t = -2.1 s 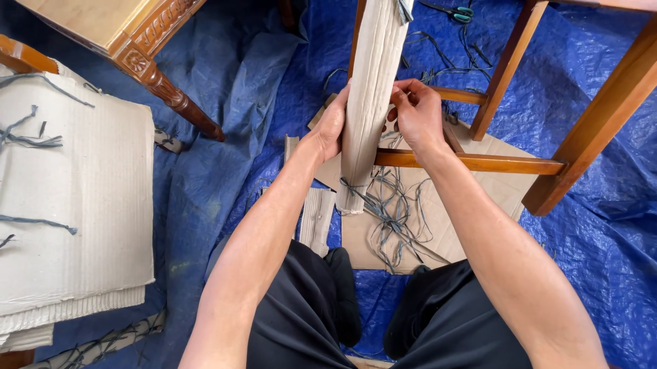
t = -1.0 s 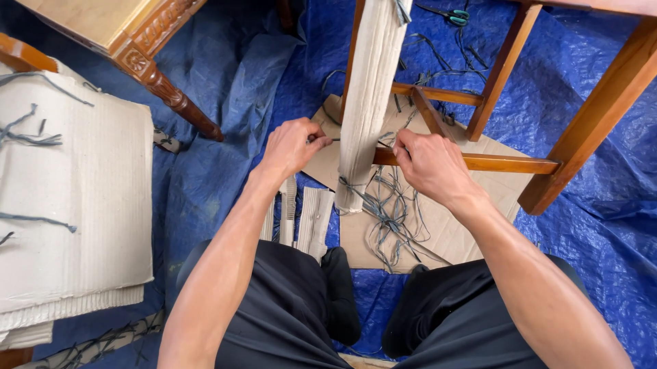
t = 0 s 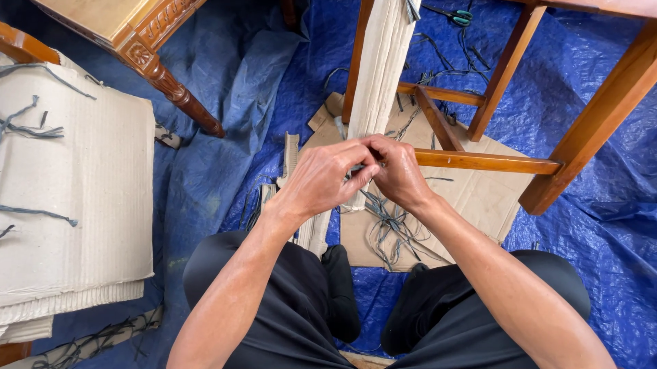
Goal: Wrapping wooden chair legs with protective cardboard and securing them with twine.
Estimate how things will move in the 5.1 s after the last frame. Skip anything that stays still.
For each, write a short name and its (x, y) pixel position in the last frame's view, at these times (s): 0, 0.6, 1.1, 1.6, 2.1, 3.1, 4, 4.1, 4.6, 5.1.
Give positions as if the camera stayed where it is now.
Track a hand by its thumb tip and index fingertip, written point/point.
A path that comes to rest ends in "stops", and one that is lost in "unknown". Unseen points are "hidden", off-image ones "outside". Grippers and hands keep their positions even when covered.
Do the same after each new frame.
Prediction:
grey twine piece: (361, 166) (352, 150) (355, 164) (358, 144) (362, 141) (354, 146) (358, 150) (357, 151) (355, 147) (364, 152)
left hand: (373, 172)/(365, 167) (350, 154)/(353, 143) (353, 141)/(358, 152) (336, 131)/(338, 140) (343, 144)/(336, 150) (353, 149)/(353, 138) (353, 138)/(353, 140) (353, 139)/(354, 141) (342, 137)/(343, 140) (339, 136)/(341, 137)
right hand: (363, 156)/(360, 148) (364, 156)/(358, 148) (365, 160)/(362, 155) (384, 159)/(383, 153) (361, 135)/(365, 135) (360, 150)/(359, 145) (364, 150)/(364, 144) (365, 153)/(362, 145) (370, 163)/(373, 161) (387, 167)/(393, 162)

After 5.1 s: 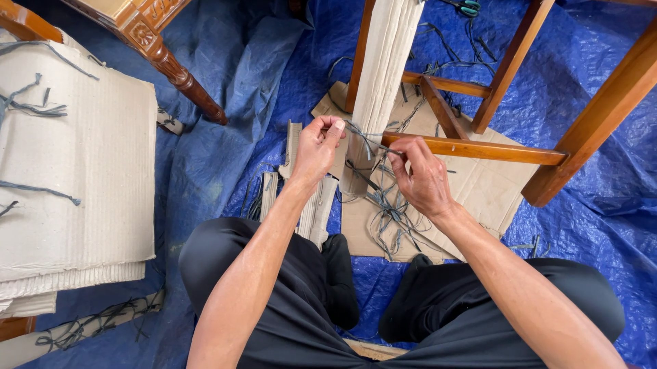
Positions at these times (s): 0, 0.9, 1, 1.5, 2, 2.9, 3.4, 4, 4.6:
grey twine piece: hidden hidden hidden (422, 167) (399, 96) (346, 96) (344, 94) (366, 102) (368, 112)
left hand: (342, 123)/(344, 125) (322, 246)/(314, 232) (323, 246)/(316, 231) (308, 161)/(309, 145) (356, 77)/(361, 93) (320, 78)/(327, 87) (332, 83)/(336, 89) (360, 102)/(356, 98) (375, 107)/(373, 99)
right hand: (390, 156)/(396, 150) (398, 224)/(395, 220) (399, 217)/(395, 215) (426, 179)/(425, 177) (407, 102)/(398, 98) (406, 105)/(405, 100) (405, 113)/(391, 103) (377, 108)/(374, 102) (368, 114)/(364, 104)

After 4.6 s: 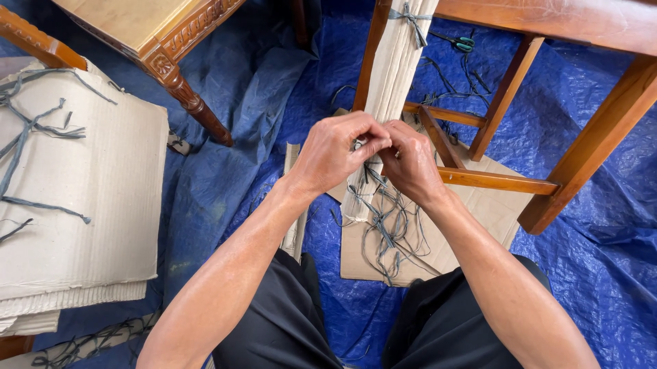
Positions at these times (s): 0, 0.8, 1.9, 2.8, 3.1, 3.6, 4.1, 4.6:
grey twine piece: (376, 146) (373, 142) (372, 130) (375, 122) (374, 125) stops
left hand: (384, 142)/(382, 134) (372, 125)/(365, 139) (349, 122)/(347, 126) (370, 128)/(372, 114) (367, 131)/(370, 122) (366, 125)/(363, 120) (351, 118)/(339, 102) (371, 131)/(370, 131)
right hand: (376, 145)/(371, 136) (374, 142)/(379, 137) (388, 128)/(393, 131) (376, 125)/(377, 124) (380, 119)/(380, 118) (374, 130)/(377, 122) stops

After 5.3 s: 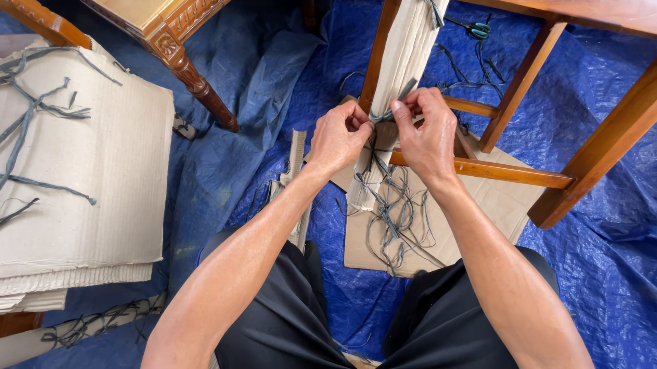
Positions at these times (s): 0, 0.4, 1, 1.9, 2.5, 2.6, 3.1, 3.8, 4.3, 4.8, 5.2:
grey twine piece: hidden hidden hidden (419, 208) (422, 137) (422, 136) (375, 81) (376, 96) (410, 79) (401, 94) (395, 106)
left hand: (368, 125)/(363, 127) (363, 127)/(359, 128) (344, 105)/(341, 98) (347, 98)/(348, 94) (383, 57)/(397, 74) (384, 54)/(406, 72) (357, 57)/(362, 48) (377, 128)/(385, 118) (414, 100)/(424, 81) (382, 100)/(381, 89) (384, 83)/(384, 111)
right hand: (393, 103)/(404, 107) (407, 104)/(413, 111) (394, 227)/(393, 226) (428, 191)/(429, 193) (437, 77)/(431, 71) (433, 79)/(427, 72) (442, 111)/(434, 112) (407, 110)/(413, 103) (396, 111)/(397, 101) (398, 97)/(389, 97) (391, 113)/(392, 97)

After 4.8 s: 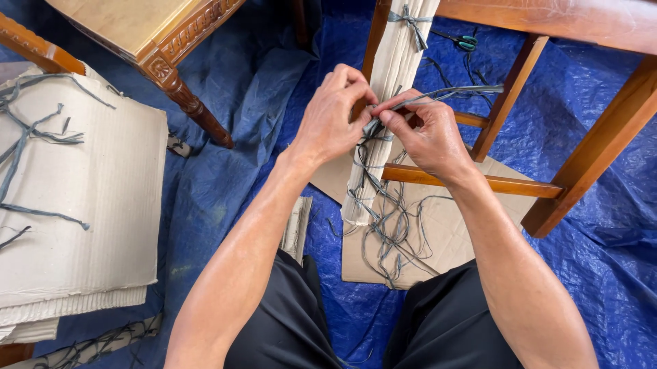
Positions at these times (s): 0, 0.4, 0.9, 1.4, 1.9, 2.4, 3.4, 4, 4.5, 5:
grey twine piece: (388, 109) (383, 120) (381, 109) (387, 106) (373, 102) (375, 111) (380, 112) (386, 112) stops
left hand: (370, 114)/(369, 104) (372, 98)/(373, 124) (352, 94)/(357, 110) (379, 111)/(365, 110) (368, 92)/(368, 93) (374, 114)/(373, 103) (364, 91)/(364, 95) (356, 90)/(357, 94) (354, 102)/(352, 99) (353, 115)/(351, 113)
right hand: (385, 112)/(376, 112) (379, 127)/(378, 112) (406, 115)/(410, 115) (391, 95)/(396, 96) (376, 106)/(379, 104) (378, 117)/(379, 109) (386, 124)/(398, 123) (399, 173)/(410, 177) (431, 231)/(439, 230) (413, 226)/(417, 225)

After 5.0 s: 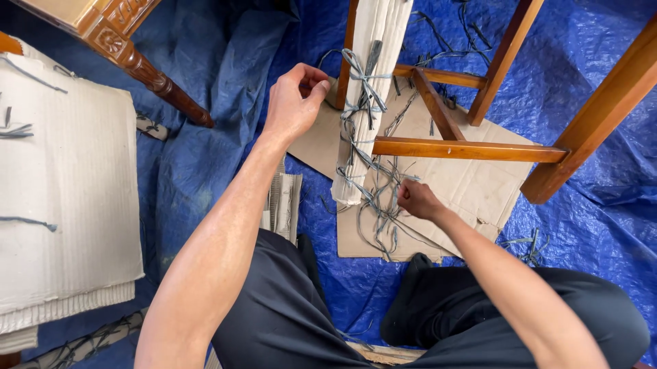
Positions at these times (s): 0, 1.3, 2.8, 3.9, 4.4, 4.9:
grey twine piece: (399, 184) (401, 118) (396, 6) (381, 21) (363, 16) (358, 13)
left hand: (324, 82)/(323, 80) (402, 113)/(390, 122) (346, 2)/outside outside (368, 29)/outside (326, 2)/outside
right hand: (401, 196)/(406, 195) (412, 103)/(404, 99) (411, 16)/(401, 6) (372, 24)/(371, 17) (371, 10)/(366, 14) (375, 5)/(369, 12)

